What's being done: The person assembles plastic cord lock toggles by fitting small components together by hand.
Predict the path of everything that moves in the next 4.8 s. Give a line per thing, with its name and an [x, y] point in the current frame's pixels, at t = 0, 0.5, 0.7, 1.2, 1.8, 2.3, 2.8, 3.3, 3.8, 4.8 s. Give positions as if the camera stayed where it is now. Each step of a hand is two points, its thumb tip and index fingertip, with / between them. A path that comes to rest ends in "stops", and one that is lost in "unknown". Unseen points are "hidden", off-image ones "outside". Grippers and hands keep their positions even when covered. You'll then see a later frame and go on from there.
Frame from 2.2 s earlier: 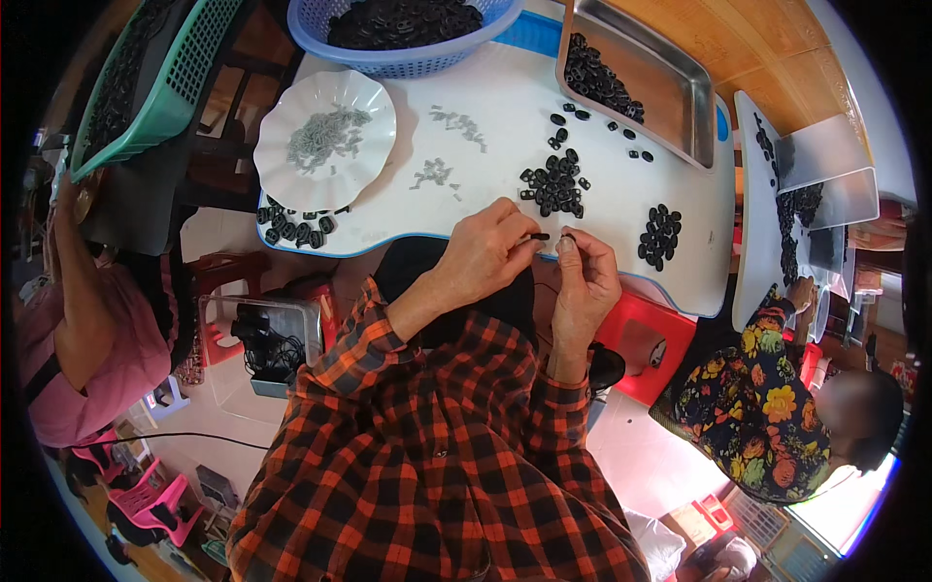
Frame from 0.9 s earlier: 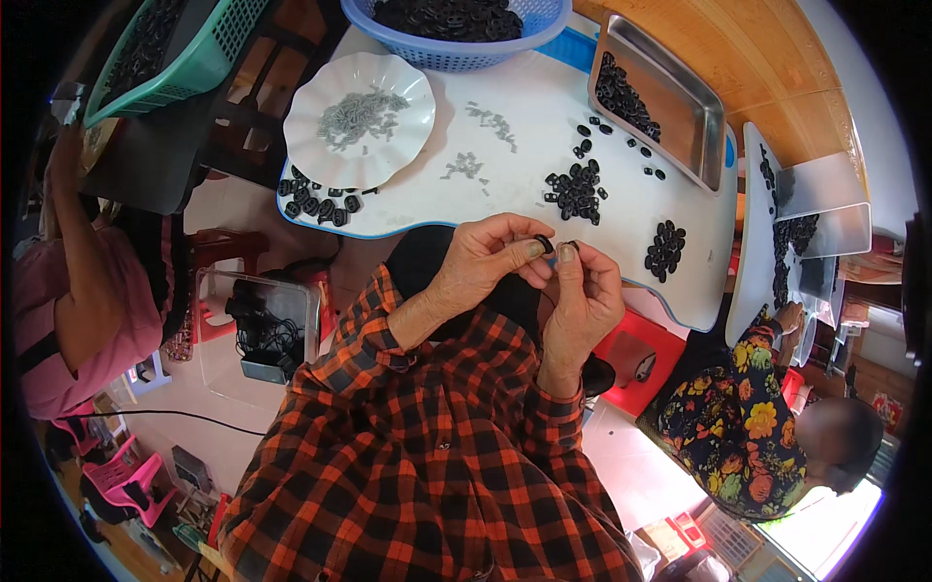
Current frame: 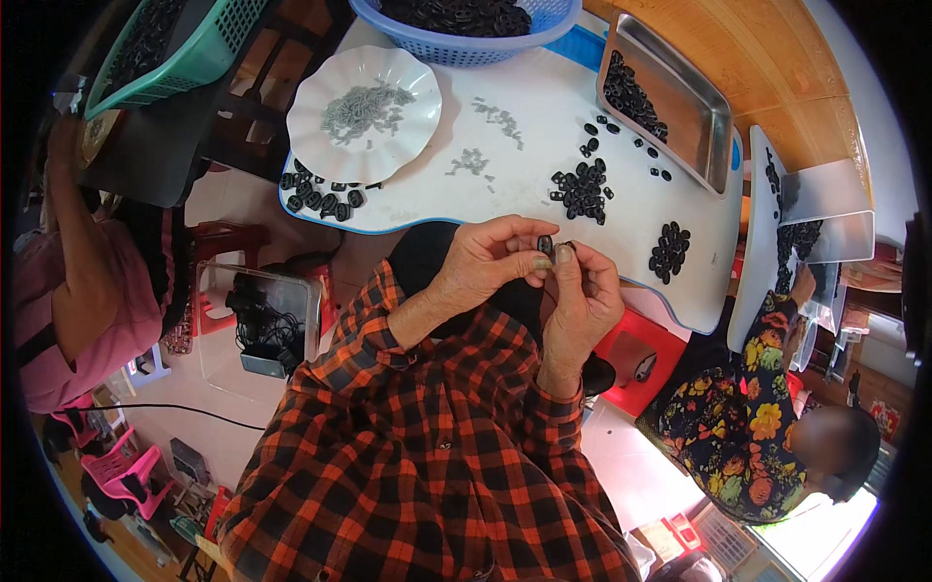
black oval cord lock housing: [545, 244] [538, 238] [539, 240] [540, 247] [537, 249] [536, 253] [535, 258] [530, 261] [522, 272] [522, 263]
small black cord lock plunger: [566, 244] [558, 248] [559, 249] [551, 251] [547, 252] [544, 255] [544, 258] hidden hidden hidden
left hand: [540, 259]/[553, 230] [534, 252]/[546, 224] [534, 253]/[548, 226] [535, 260]/[549, 234] [534, 265]/[544, 238] [531, 268]/[541, 243] [528, 270]/[540, 248] [523, 270]/[530, 252] [517, 283]/[527, 263] [518, 281]/[527, 252]
right hand: [567, 252]/[570, 248] [558, 257]/[562, 250] [560, 258]/[564, 251] [555, 257]/[558, 250] [552, 259]/[553, 252] [549, 261]/[548, 253] [550, 264]/[545, 258] [541, 265]/[540, 264] [530, 279]/[534, 276] [535, 268]/[530, 266]

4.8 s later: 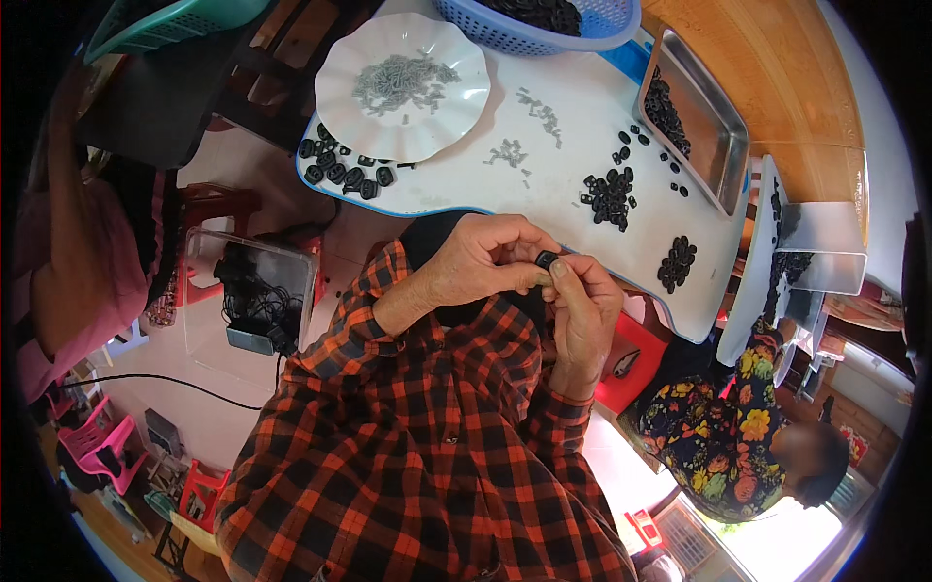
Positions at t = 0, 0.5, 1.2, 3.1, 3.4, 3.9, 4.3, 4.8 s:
black oval cord lock housing: [546, 260] [535, 259] [525, 267] [503, 267] [510, 189] hidden hidden hidden
left hand: [541, 278]/[553, 250] [531, 276]/[541, 250] [519, 284]/[530, 261] [504, 281]/[514, 259] [509, 205]/[516, 182] [533, 64]/[539, 39] [500, 194]/[509, 187] [487, 207]/[495, 199]
right hand: [559, 267]/[553, 264] [555, 262]/[547, 263] [538, 273]/[537, 273] [519, 269]/[517, 277] [527, 268]/[524, 272] [508, 271]/[504, 273] [503, 268]/[500, 271] [500, 267]/[500, 266]

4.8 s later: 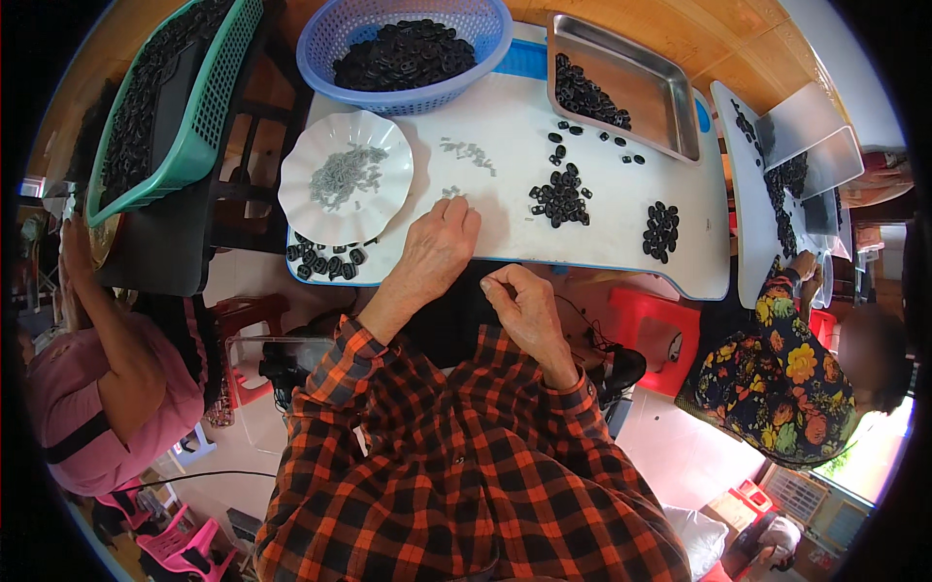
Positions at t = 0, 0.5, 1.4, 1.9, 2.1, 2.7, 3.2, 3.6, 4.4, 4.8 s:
small black cord lock plunger: [537, 210] [537, 210] [537, 210] [537, 210] [537, 210] [540, 217] [535, 221] [516, 238] [501, 251] [500, 256]
tiny metal spring: hidden [489, 262] [505, 261] [502, 259] [503, 258] [507, 258] [508, 257] [498, 246] [494, 249] [493, 254]
left hand: [463, 236]/[465, 226] [477, 255]/[481, 248] [498, 265]/[502, 256] [496, 263]/[494, 261] [497, 262]/[495, 261] [498, 262]/[498, 260] [498, 262]/[499, 259] [487, 248]/[495, 249] [481, 248]/[493, 254] [476, 250]/[494, 256]
right hand: [489, 283]/[492, 282] [506, 259]/[501, 264] [515, 259]/[504, 266] [562, 229]/[565, 222] [560, 230]/[561, 220] [545, 229]/[551, 219] [539, 228]/[544, 221] [524, 243]/[525, 233] [512, 257]/[512, 251] [510, 266]/[510, 251]

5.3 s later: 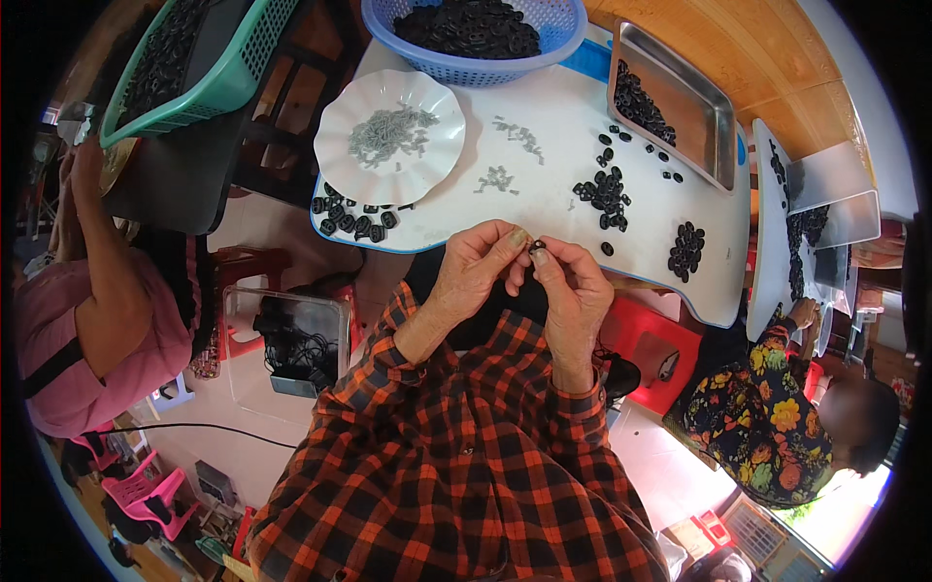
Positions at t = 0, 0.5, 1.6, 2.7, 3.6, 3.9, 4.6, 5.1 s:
small black cord lock plunger: [536, 244] [536, 244] [539, 247] [544, 247] [614, 275] [622, 276] [600, 267] [579, 262]
black oval cord lock housing: [607, 249] [607, 249] [607, 249] [607, 249] [607, 249] [608, 253] [578, 244] [563, 253]
left hand: [515, 235]/[528, 245] [517, 237]/[528, 246] [521, 240]/[528, 246] [529, 243]/[534, 251] [594, 254]/[603, 241] [597, 259]/[604, 245] [576, 255]/[584, 236] [558, 263]/[568, 240]
right hand: [543, 258]/[544, 243] [542, 256]/[544, 244] [545, 257]/[547, 248] [549, 256]/[548, 246] [612, 281]/[615, 276] [623, 282]/[624, 278] [604, 272]/[605, 266] [582, 271]/[583, 261]

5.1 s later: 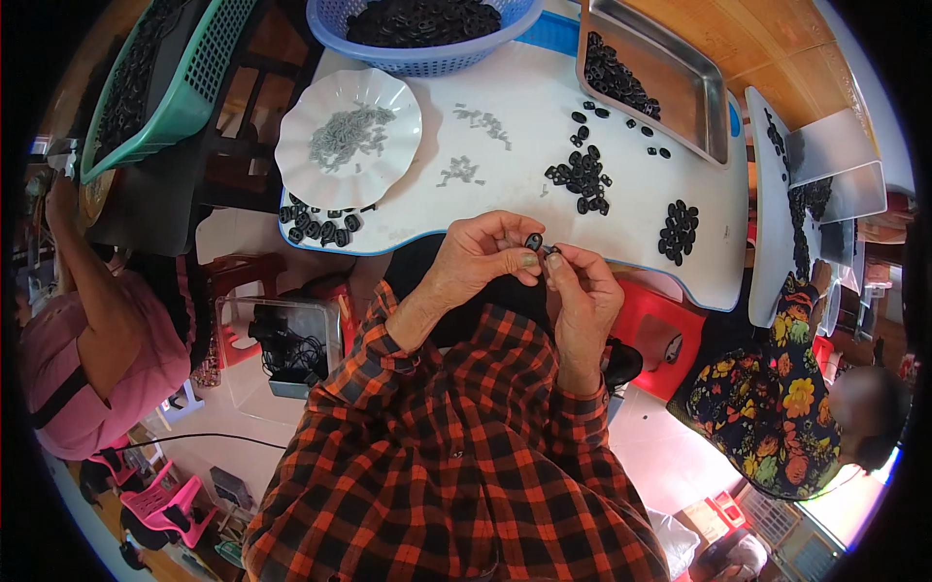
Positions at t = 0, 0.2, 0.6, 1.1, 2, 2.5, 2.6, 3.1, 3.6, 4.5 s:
small black cord lock plunger: [552, 250] [549, 251] [546, 252] [542, 251] [538, 251] [536, 250] [536, 250] [527, 250] [518, 248] hidden
black oval cord lock housing: [533, 242] [529, 240] [522, 245] [528, 242] [528, 247] [528, 249] [528, 249] [518, 248] [510, 247] [488, 243]
left hand: [529, 253]/[539, 228] [524, 248]/[535, 230] [516, 235]/[529, 229] [525, 257]/[535, 227] [524, 260]/[532, 234] [523, 260]/[532, 238] [522, 261]/[532, 238] [513, 257]/[523, 238] [506, 259]/[515, 235] [489, 257]/[494, 229]
right hand: [557, 259]/[557, 249] [553, 260]/[554, 250] [550, 261]/[552, 251] [551, 259]/[552, 249] [543, 259]/[544, 249] [540, 259]/[542, 249] [541, 258]/[541, 250] [532, 256]/[531, 246] [524, 256]/[524, 249] [505, 249]/[504, 241]

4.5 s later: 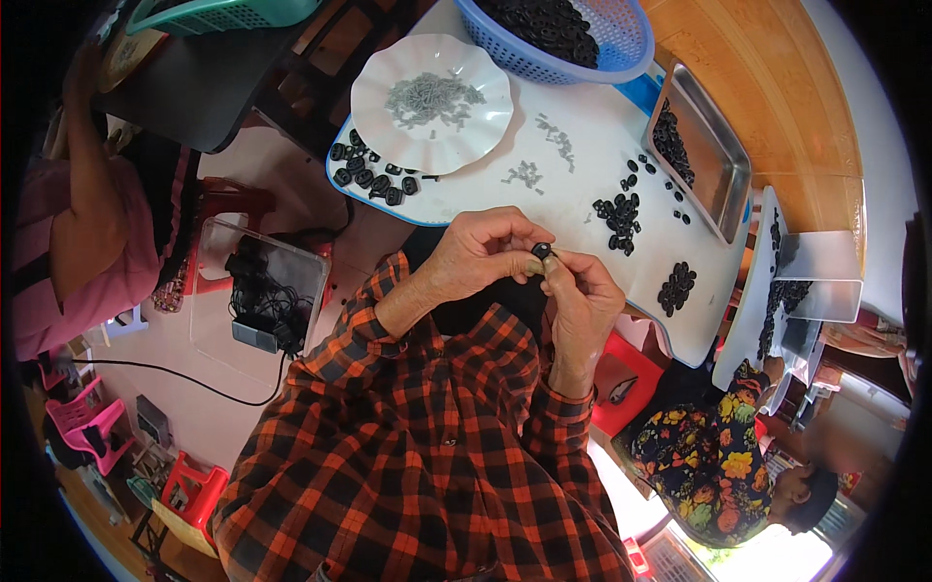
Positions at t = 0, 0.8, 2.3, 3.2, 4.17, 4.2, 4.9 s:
left hand: [535, 263]/[548, 239] [530, 260]/[541, 238] [532, 268]/[542, 244] [588, 68]/[574, 48] [580, 226]/[585, 219] [571, 222]/[576, 216] [529, 210]/[534, 201]
right hand: [553, 260]/[552, 252] [552, 257]/[548, 250] [563, 251]/[559, 254] outside [600, 474]/[603, 485] [592, 428]/[600, 437] [568, 226]/[572, 218]

